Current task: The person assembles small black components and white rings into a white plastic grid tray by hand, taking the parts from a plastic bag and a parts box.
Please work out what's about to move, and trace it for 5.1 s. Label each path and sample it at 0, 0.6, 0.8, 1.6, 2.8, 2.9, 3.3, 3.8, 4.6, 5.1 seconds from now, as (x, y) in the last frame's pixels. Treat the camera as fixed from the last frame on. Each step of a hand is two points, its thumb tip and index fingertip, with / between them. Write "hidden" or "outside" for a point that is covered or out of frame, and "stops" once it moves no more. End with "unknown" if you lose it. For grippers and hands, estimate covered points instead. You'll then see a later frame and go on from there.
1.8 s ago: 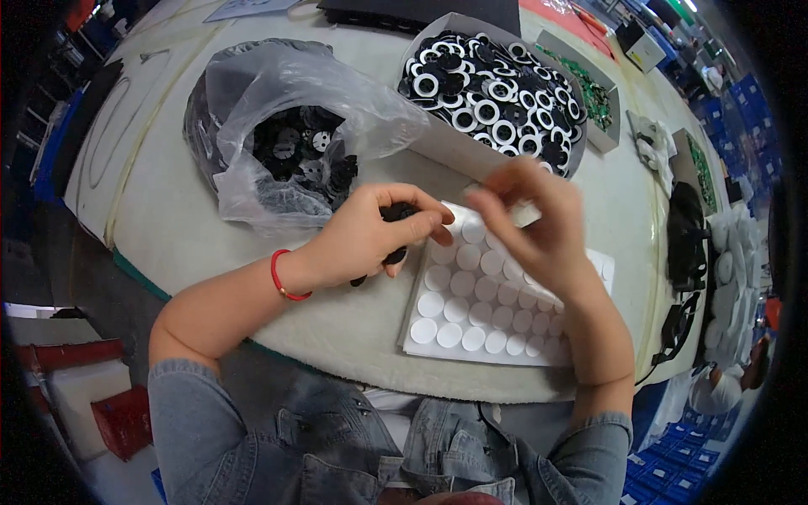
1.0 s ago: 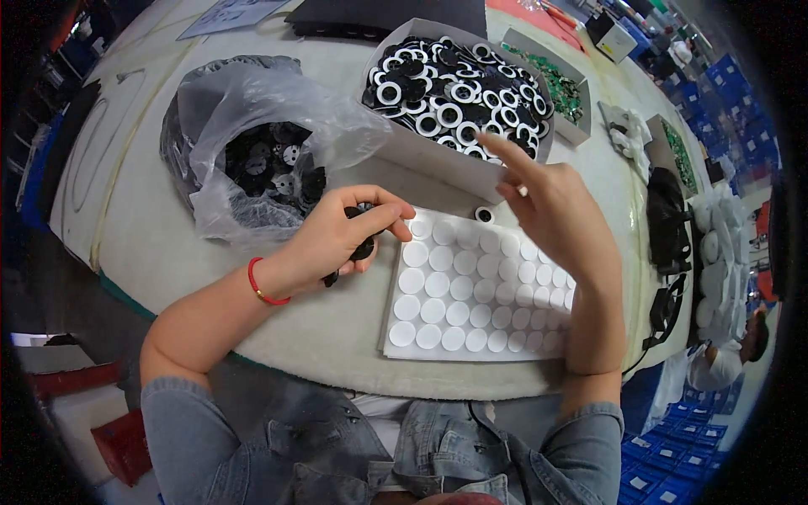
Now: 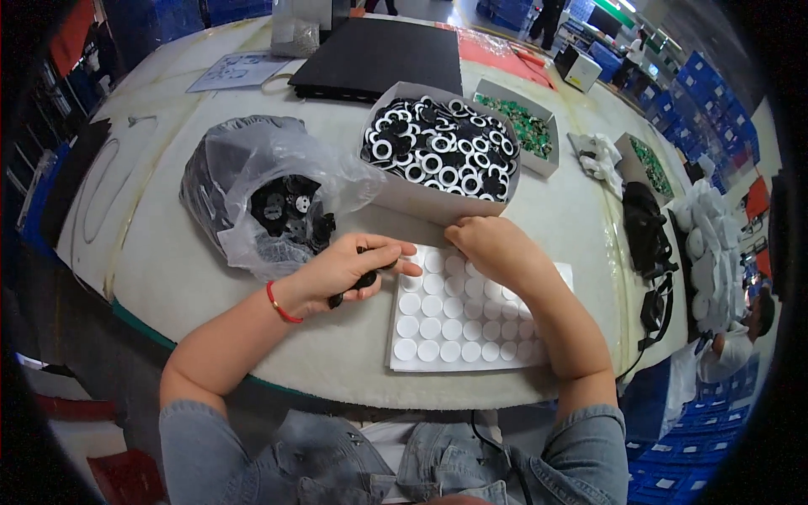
handful of black discs: (362, 274) (364, 270) (362, 270) (363, 266) (369, 274) (366, 274) (375, 284) (378, 294) (376, 282) (378, 288)
black disc: hidden hidden hidden hidden (401, 250) (400, 249) (408, 260) (412, 267) (408, 257) (415, 267)
white ring: hidden hidden hidden hidden hidden hidden (434, 281) (410, 263) (408, 257) (415, 265)
left hand: (397, 249)/(410, 252) (398, 243)/(409, 249) (395, 244)/(407, 249) (392, 234)/(406, 238) (402, 236)/(409, 253) (399, 234)/(408, 251) (408, 241)/(420, 266) (417, 267)/(429, 280) (406, 267)/(417, 267) (413, 274)/(423, 277)
right hand: (467, 243)/(463, 241) (479, 244)/(466, 234) (476, 253)/(462, 234) (477, 231)/(467, 221) (435, 268)/(432, 260) (437, 273)/(435, 264) (436, 267)/(441, 267) (416, 253)/(425, 252) (419, 259)/(426, 252) (414, 263)/(426, 262)

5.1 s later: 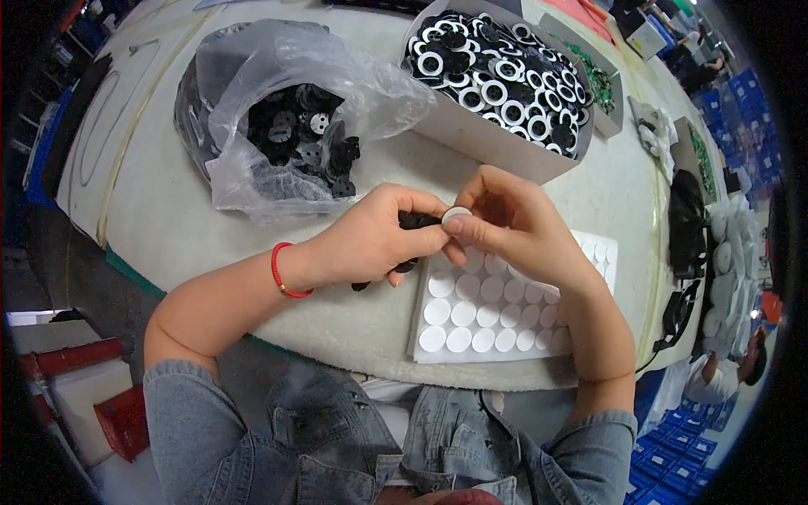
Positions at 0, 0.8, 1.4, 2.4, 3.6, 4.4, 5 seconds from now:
handful of black discs: (407, 242) (398, 232) (389, 210) (404, 224) (401, 226) (397, 242) (402, 239)
black disc: hidden (435, 186) (438, 173) (460, 208) (456, 206) hidden hidden
white ring: hidden hidden hidden (467, 218) (456, 206) hidden hidden
black disc: hidden hidden hidden hidden hidden (436, 205) (461, 210)
left hand: (453, 232)/(463, 235) (440, 192)/(449, 201) (432, 168)/(446, 170) (451, 207)/(449, 208) (449, 211)/(448, 209) (449, 208)/(455, 213) (449, 207)/(461, 219)
right hand: (456, 218)/(470, 217) (461, 251)/(458, 230) (453, 248)/(455, 237) (478, 215)/(482, 210) (462, 219)/(475, 200) (494, 253)/(489, 241) (499, 280)/(499, 271)

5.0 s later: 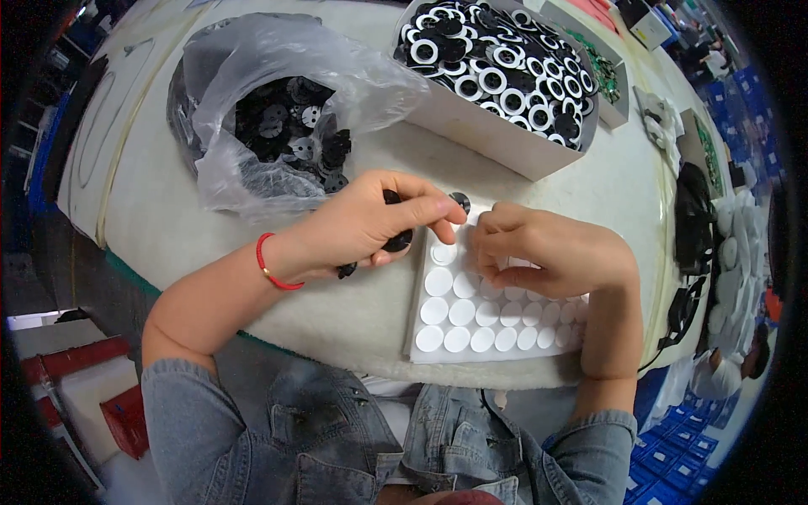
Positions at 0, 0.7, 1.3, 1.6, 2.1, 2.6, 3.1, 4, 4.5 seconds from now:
handful of black discs: (396, 235) (406, 174) (404, 195) (404, 227) (403, 234) (406, 233) (403, 231) (407, 280) (406, 230)
black disc: (458, 203) (449, 191) (456, 164) (457, 204) (463, 206) (457, 207) (455, 199) hidden hidden
white ring: hidden (475, 224) (477, 188) (462, 195) (463, 206) (457, 207) (455, 199) hidden hidden
left hand: (445, 201)/(458, 213) (434, 190)/(451, 173) (445, 165)/(455, 161) (449, 189)/(464, 204) (460, 206)/(475, 200) (451, 212)/(461, 193) (450, 205)/(456, 184) (470, 202)/(473, 269) (463, 201)/(459, 218)
right hand: (499, 277)/(499, 268) (484, 214)/(493, 210) (488, 182)/(496, 181) (479, 187)/(486, 184) (473, 199)/(483, 195) (476, 200)/(482, 195) (454, 222)/(478, 193) (446, 251)/(447, 231) (476, 195)/(484, 207)

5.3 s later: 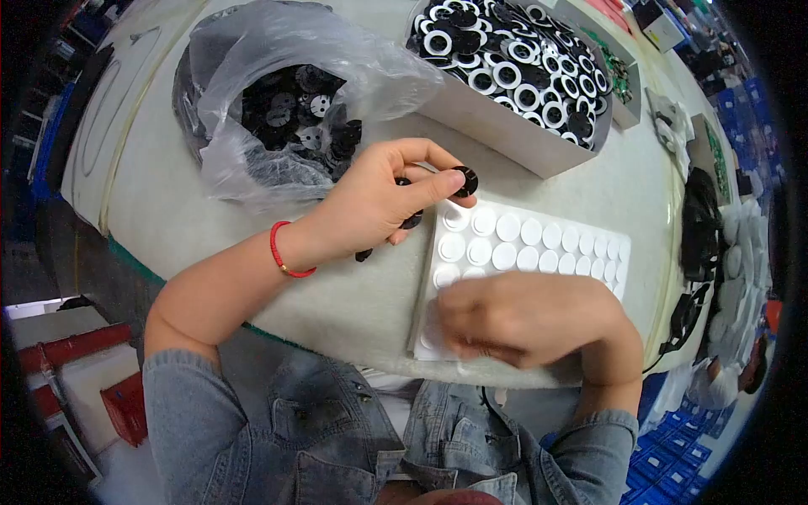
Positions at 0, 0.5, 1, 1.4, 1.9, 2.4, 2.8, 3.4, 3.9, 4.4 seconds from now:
handful of black discs: (408, 215) (413, 229) (412, 226) (410, 222) (415, 235) (417, 255) (403, 224) (397, 229) (405, 243) (413, 225)
black disc: (463, 182) (470, 199) (472, 203) (470, 198) hidden hidden hidden hidden hidden hidden
black disc: hidden hidden hidden hidden hidden hidden (465, 200) (460, 196) (470, 214) (476, 222)
left hand: (463, 175)/(464, 183) (464, 181)/(474, 191) (464, 208)/(475, 193) (460, 204)/(469, 191) (453, 154)/(471, 190) (448, 154)/(482, 218) (461, 182)/(472, 214) (453, 179)/(469, 205) (461, 190)/(480, 220) (462, 231)/(485, 224)
right hand: (475, 347)/(472, 337) (487, 194)/(500, 169) (490, 192)/(502, 173) (475, 216)/(496, 197) (580, 123)/(618, 82) (454, 263)/(435, 239) (513, 234)/(508, 219) (517, 271)/(516, 262) (497, 213)/(504, 219) (490, 211)/(500, 218)

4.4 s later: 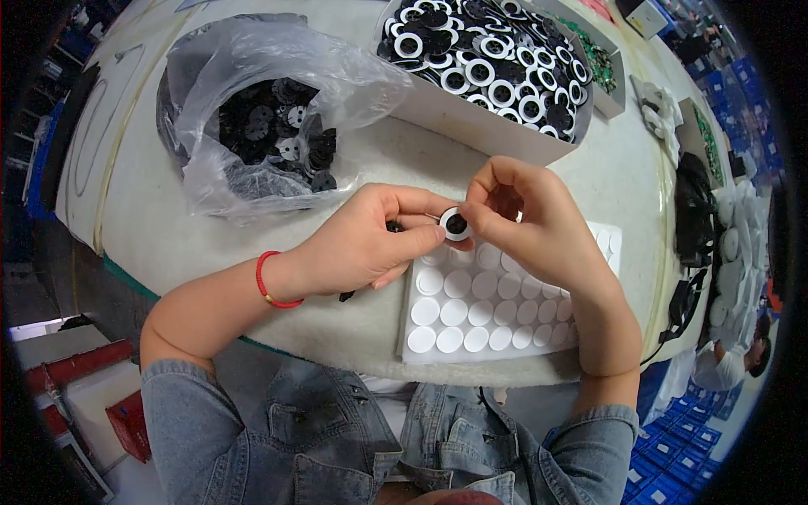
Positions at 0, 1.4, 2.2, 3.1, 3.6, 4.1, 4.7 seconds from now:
handful of black discs: (393, 230) (391, 245) (401, 257) (403, 221) (411, 226) (421, 249) (407, 243)
black disc: hidden hidden (440, 239) (449, 225) (453, 233) stops
white ring: hidden hidden hidden hidden (488, 228) (458, 233) (457, 234)
left hand: (442, 233)/(466, 224) (407, 172)/(444, 204) (424, 190)/(462, 229) (444, 226)/(441, 230) (447, 235)/(450, 231) (446, 212)/(456, 237) (449, 239)/(460, 234)
right hand: (468, 211)/(479, 218) (394, 324)/(359, 309) (456, 242)/(457, 223) (506, 212)/(499, 205) (500, 222)/(499, 216) (477, 231)/(482, 230) (472, 221)/(479, 226)

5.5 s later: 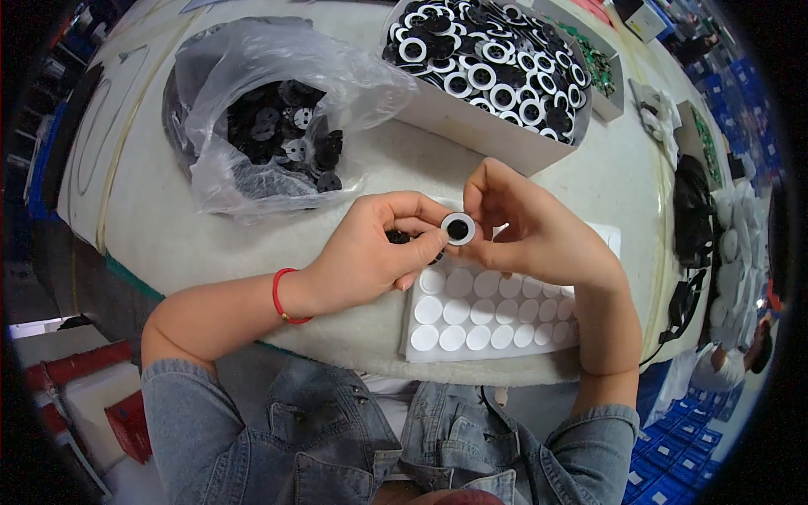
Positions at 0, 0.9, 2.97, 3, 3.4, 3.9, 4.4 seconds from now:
handful of black discs: (407, 241) (399, 235) (396, 233) (395, 231) (393, 228) (395, 274) (390, 253)
black disc: hidden hidden hidden hidden hidden (412, 246) (448, 220)
left hand: (444, 238)/(457, 237) (430, 192)/(452, 205) (446, 234)/(461, 244) (446, 234)/(460, 243) (446, 231)/(458, 240) (414, 169)/(465, 240) (444, 203)/(459, 227)
right hand: (467, 251)/(473, 217) (455, 258)/(444, 234) (469, 218)/(481, 219) (471, 217)/(483, 216) (456, 235)/(469, 217) (444, 246)/(436, 217) (476, 235)/(475, 223)

